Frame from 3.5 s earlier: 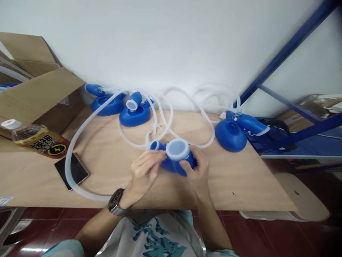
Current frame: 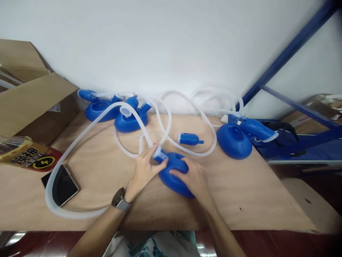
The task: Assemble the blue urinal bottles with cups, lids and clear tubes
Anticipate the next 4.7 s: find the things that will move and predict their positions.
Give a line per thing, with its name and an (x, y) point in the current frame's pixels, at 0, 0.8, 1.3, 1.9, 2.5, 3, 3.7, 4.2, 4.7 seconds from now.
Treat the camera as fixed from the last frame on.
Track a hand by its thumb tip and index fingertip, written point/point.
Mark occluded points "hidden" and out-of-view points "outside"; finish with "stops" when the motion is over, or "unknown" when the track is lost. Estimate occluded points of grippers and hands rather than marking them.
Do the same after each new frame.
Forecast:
blue cup with handle and lid: (190, 139) (190, 139) (190, 139) (190, 139) (190, 139) (195, 133) (218, 118) (214, 128) (195, 130)
clear corrugated tube: (49, 196) (40, 196) (37, 200) (37, 200) (37, 202) (31, 212) (30, 197) (36, 190) (26, 191)
left hand: (166, 159)/(160, 144) (168, 159)/(162, 142) (168, 164)/(163, 140) (164, 154)/(162, 142) (150, 147)/(144, 133) (122, 139)/(120, 133) (161, 133)/(164, 128) (164, 135)/(164, 140) (158, 129)/(156, 138)
right hand: (169, 169)/(178, 162) (170, 170)/(179, 163) (169, 160)/(175, 164) (166, 157)/(172, 161) (175, 151)/(176, 155) (190, 136)/(193, 131) (230, 120)/(232, 104) (214, 141)/(233, 109) (196, 146)/(221, 124)

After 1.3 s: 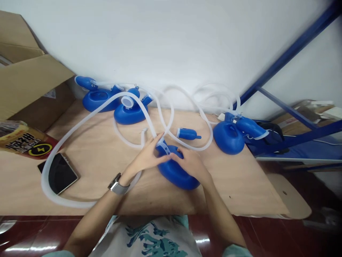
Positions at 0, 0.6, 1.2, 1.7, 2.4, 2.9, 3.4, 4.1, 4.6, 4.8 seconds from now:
blue cup with handle and lid: (188, 133) (188, 133) (188, 133) (195, 128) (220, 113) (217, 122) (199, 123) (203, 125) (206, 126) (208, 127)
clear corrugated tube: (45, 183) (44, 183) (42, 186) (37, 195) (48, 176) (49, 171) (40, 171) (39, 169) (50, 161) (58, 153)
left hand: (169, 155)/(165, 133) (165, 146)/(163, 134) (152, 139)/(146, 125) (124, 129)/(123, 123) (167, 124)/(169, 120) (170, 126)/(168, 131) (165, 120)/(161, 129) (165, 130)/(167, 130) (172, 138)/(173, 135) (173, 131)/(175, 117)
right hand: (170, 152)/(174, 156) (167, 149)/(172, 154) (176, 144)/(177, 148) (190, 131)/(193, 126) (232, 115)/(235, 100) (218, 133)/(237, 104) (199, 137)/(225, 117) unknown

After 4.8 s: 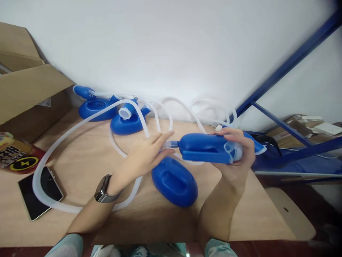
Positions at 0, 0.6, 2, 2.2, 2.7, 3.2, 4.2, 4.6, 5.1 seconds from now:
blue cup with handle and lid: (207, 147) (210, 132) (207, 146) (205, 148) (202, 146) (199, 144) (186, 156) (190, 156) (190, 156)
clear corrugated tube: (36, 183) (31, 182) (38, 181) (41, 181) (34, 186) (25, 188) (23, 217) (32, 156) outside
left hand: (170, 148)/(173, 133) (163, 136)/(164, 128) (168, 143)/(163, 159) (169, 148)/(161, 164) (170, 143)/(168, 160) (171, 141)/(170, 157) (162, 155)/(156, 170) (167, 162)/(166, 155) (135, 183)/(138, 171)
right hand: (208, 155)/(226, 137) (216, 136)/(230, 122) (206, 159)/(221, 145) (202, 163)/(216, 151) (199, 157)/(213, 144) (197, 156)/(208, 143) (189, 176)/(203, 150) (179, 181)/(178, 175) (185, 171)/(183, 167)

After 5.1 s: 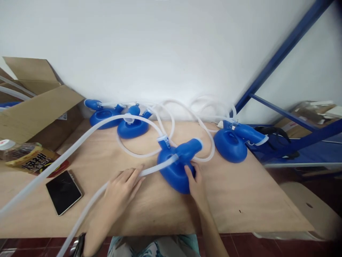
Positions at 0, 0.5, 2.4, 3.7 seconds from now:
blue urinal bottle: (176, 170) (206, 134) (197, 132) (197, 134)
blue cup with handle and lid: (188, 150) (238, 123) (208, 123) (208, 123)
clear corrugated tube: (35, 182) (94, 121) hidden (163, 107)
blue urinal bottle: (133, 128) (133, 128) (133, 128) (136, 145)
blue cup with handle and lid: (132, 114) (132, 114) (132, 114) (137, 129)
left hand: (142, 177)/(144, 167) (135, 193)/(142, 188) unknown
right hand: (188, 165)/(186, 163) (226, 132)/(218, 134) (212, 132)/(209, 130) (153, 144)/(150, 136)

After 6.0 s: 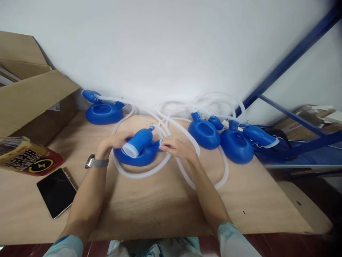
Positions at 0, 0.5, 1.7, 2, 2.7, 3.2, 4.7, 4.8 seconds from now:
blue cup with handle and lid: (138, 142) (138, 142) (138, 142) (141, 139) (142, 142) (151, 138) stops
clear corrugated tube: (224, 181) (224, 181) (227, 179) (227, 179) (234, 187) (238, 194) (244, 195) (244, 197)
white plastic ring: (161, 144) (162, 143) (169, 145) (167, 165) stops
right hand: (159, 146)/(169, 150) (160, 145)/(169, 149) (163, 154)/(166, 144) (155, 146)/(160, 126) (164, 130)/(162, 125) (169, 132)/(162, 128) (152, 141)/(166, 141) (152, 142)/(164, 141)

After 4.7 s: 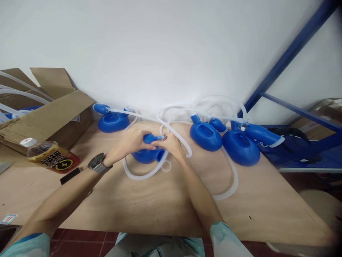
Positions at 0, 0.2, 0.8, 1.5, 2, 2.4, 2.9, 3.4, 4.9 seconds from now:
blue cup with handle and lid: (149, 139) (148, 139) (149, 141) (129, 136) (128, 152) (121, 154) (150, 146) (183, 162) (183, 182)
clear corrugated tube: (233, 190) (232, 191) (229, 190) (240, 203) (235, 199) stops
left hand: (157, 147)/(149, 138) (157, 146)/(150, 138) (156, 148)/(154, 138) (137, 139)/(131, 128) (133, 152)/(125, 144) (128, 154)/(119, 146) (148, 150)/(152, 136) (167, 156)/(170, 143) (171, 180)/(166, 180)
right hand: (150, 143)/(164, 142) (151, 144)/(162, 142) (153, 146)/(159, 144) (168, 142)/(171, 147) (165, 165)/(165, 160) (166, 165)/(164, 159) (153, 155)/(154, 130) (181, 169)/(186, 153) (184, 191)/(182, 173)

